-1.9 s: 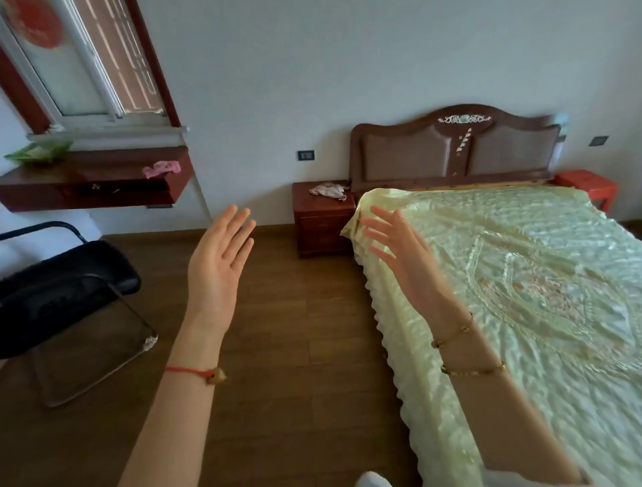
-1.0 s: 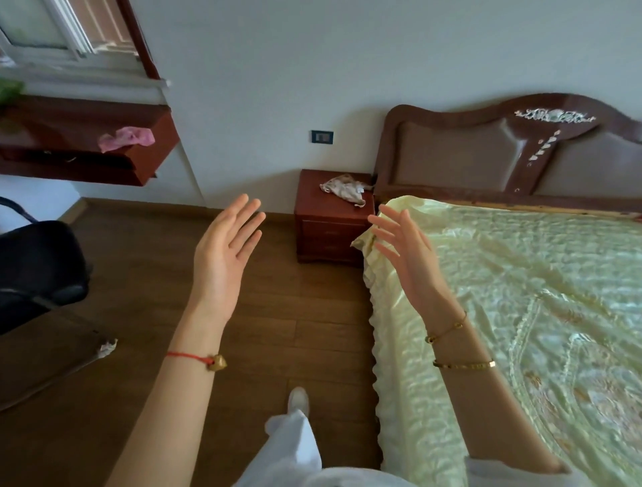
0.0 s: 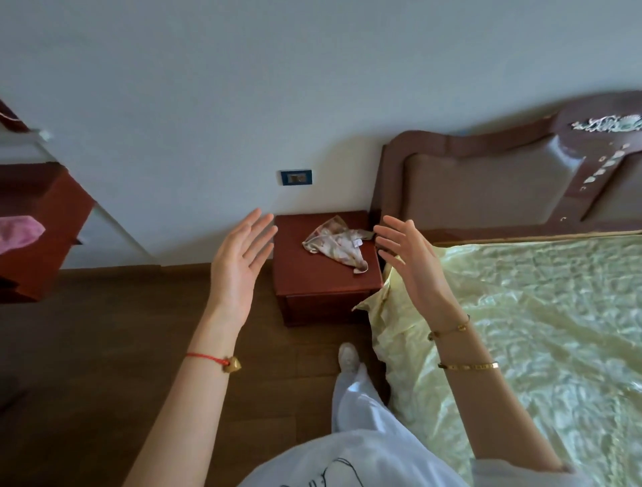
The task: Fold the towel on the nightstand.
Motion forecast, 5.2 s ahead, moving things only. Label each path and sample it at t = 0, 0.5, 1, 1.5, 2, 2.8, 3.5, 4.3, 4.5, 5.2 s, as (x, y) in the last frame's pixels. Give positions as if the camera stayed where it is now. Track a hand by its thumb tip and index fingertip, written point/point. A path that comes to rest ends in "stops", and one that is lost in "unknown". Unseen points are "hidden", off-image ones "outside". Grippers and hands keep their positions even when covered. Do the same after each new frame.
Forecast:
beige patterned towel: (338, 243) (338, 243) (338, 243) (342, 246) (345, 235) (326, 188) (323, 223) (324, 255) (324, 257) (324, 262)
left hand: (246, 224)/(262, 209) (276, 154)/(284, 151) (318, 185)/(322, 184) (346, 233)/(346, 228) (342, 223)/(340, 223) (295, 176)/(292, 173) (293, 194)/(291, 193) (293, 273)/(294, 269) (289, 274)/(295, 270) (296, 238)/(297, 233)
right hand: (407, 221)/(383, 219) (380, 155)/(364, 161) (373, 219)/(370, 222) (354, 269)/(368, 275) (373, 242)/(373, 239) (366, 174)/(365, 174) (354, 187)/(352, 188) (352, 269)/(349, 271) (348, 266)/(346, 268) (356, 240)/(354, 241)

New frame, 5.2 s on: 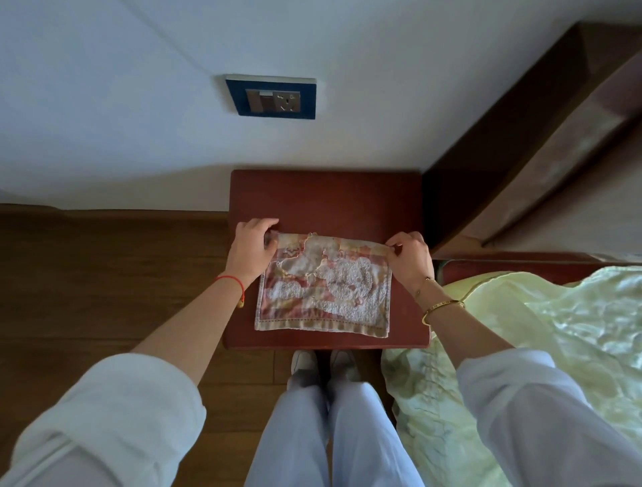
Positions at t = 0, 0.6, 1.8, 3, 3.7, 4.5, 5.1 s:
beige patterned towel: (325, 284) (324, 308) (309, 318) (306, 293) (312, 287) (305, 268) (317, 302)
left hand: (272, 236)/(275, 221) (260, 321)/(261, 317) (273, 318)/(266, 306) (281, 304)/(295, 275) (295, 261)/(297, 241) (273, 235)/(277, 218) (308, 344)/(320, 312)
right hand: (393, 249)/(388, 246) (392, 327)/(388, 324) (276, 285)/(275, 284) (341, 275)/(337, 262) (331, 240)/(326, 232) (313, 223)/(311, 209) (358, 317)/(339, 304)

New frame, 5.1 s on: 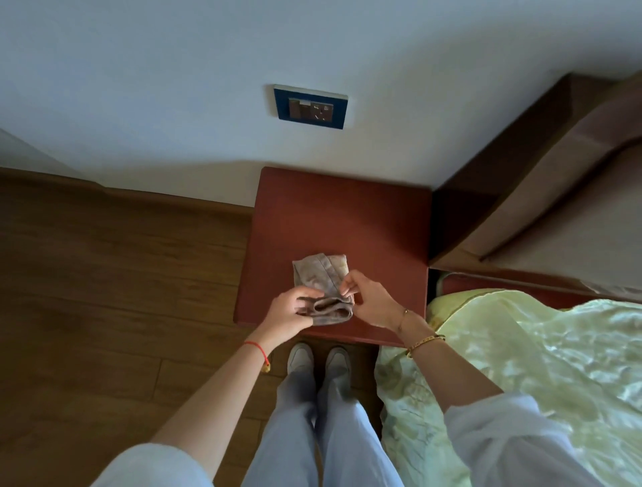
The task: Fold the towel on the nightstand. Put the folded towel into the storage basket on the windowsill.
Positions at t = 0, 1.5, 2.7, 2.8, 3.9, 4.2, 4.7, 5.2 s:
beige patterned towel: (323, 288) (388, 212) hidden hidden hidden hidden hidden hidden
left hand: (310, 324)/(324, 297) (356, 201)/(353, 179) unknown
right hand: (358, 308)/(343, 293) (430, 222)/(448, 202) unknown

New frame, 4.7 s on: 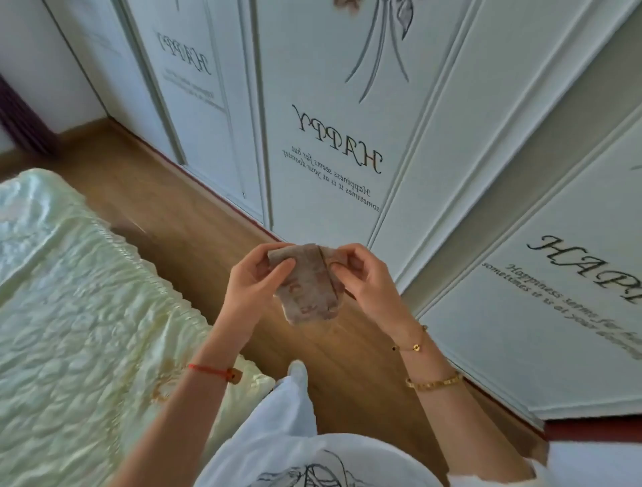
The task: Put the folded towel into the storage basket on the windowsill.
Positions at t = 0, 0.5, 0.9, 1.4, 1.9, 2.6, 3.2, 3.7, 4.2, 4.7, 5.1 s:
beige patterned towel: (308, 282) (206, 127) (150, 74) (78, 17) outside outside outside outside outside outside outside
left hand: (289, 264)/(292, 251) (194, 129)/(194, 125) (139, 82)/(138, 78) (66, 29)/(63, 27) outside outside outside outside outside outside outside
right hand: (333, 267)/(330, 260) (229, 130)/(227, 128) (168, 82)/(165, 80) (94, 29)/(92, 28) outside outside outside outside outside outside outside

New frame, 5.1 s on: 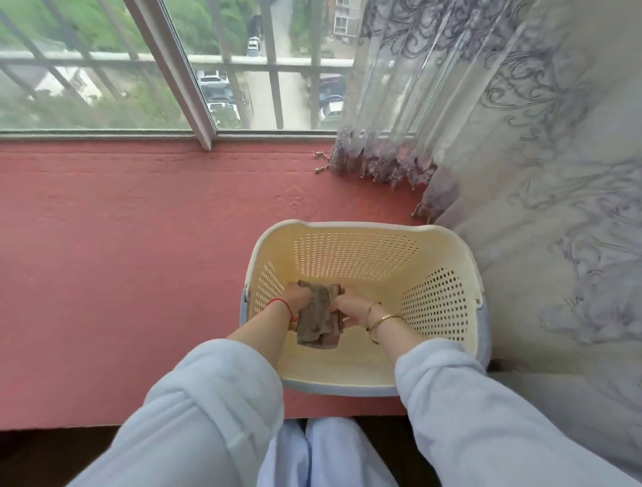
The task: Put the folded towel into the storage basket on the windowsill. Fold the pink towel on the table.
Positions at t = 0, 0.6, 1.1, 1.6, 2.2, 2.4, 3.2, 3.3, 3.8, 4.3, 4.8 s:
left hand: (312, 293)/(310, 295) (323, 264)/(324, 267) (322, 323)/(338, 298) outside unknown
right hand: (321, 308)/(328, 300) (356, 275)/(353, 279) (461, 373)/(432, 355) outside unknown

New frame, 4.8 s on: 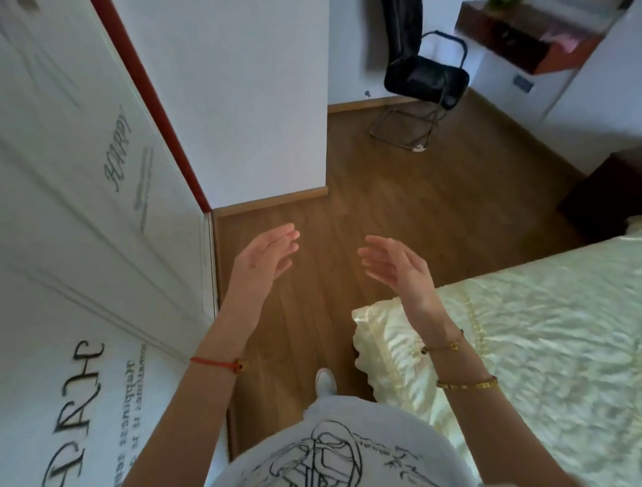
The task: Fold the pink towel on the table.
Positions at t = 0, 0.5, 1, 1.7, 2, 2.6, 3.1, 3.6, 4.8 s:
pink towel: (560, 40) (560, 40) (560, 40) (560, 40) (560, 40) (560, 40) (560, 40) (559, 40) outside
left hand: (289, 235)/(296, 226) (302, 91)/(306, 98) (356, 40)/(362, 35) (449, 2)/(454, 1) outside outside outside (566, 18)/(564, 21) outside
right hand: (387, 241)/(366, 243) (368, 112)/(356, 119) (398, 58)/(390, 62) (483, 17)/(475, 20) (509, 6)/(501, 9) outside outside/(585, 2) (586, 31)/(584, 37) outside

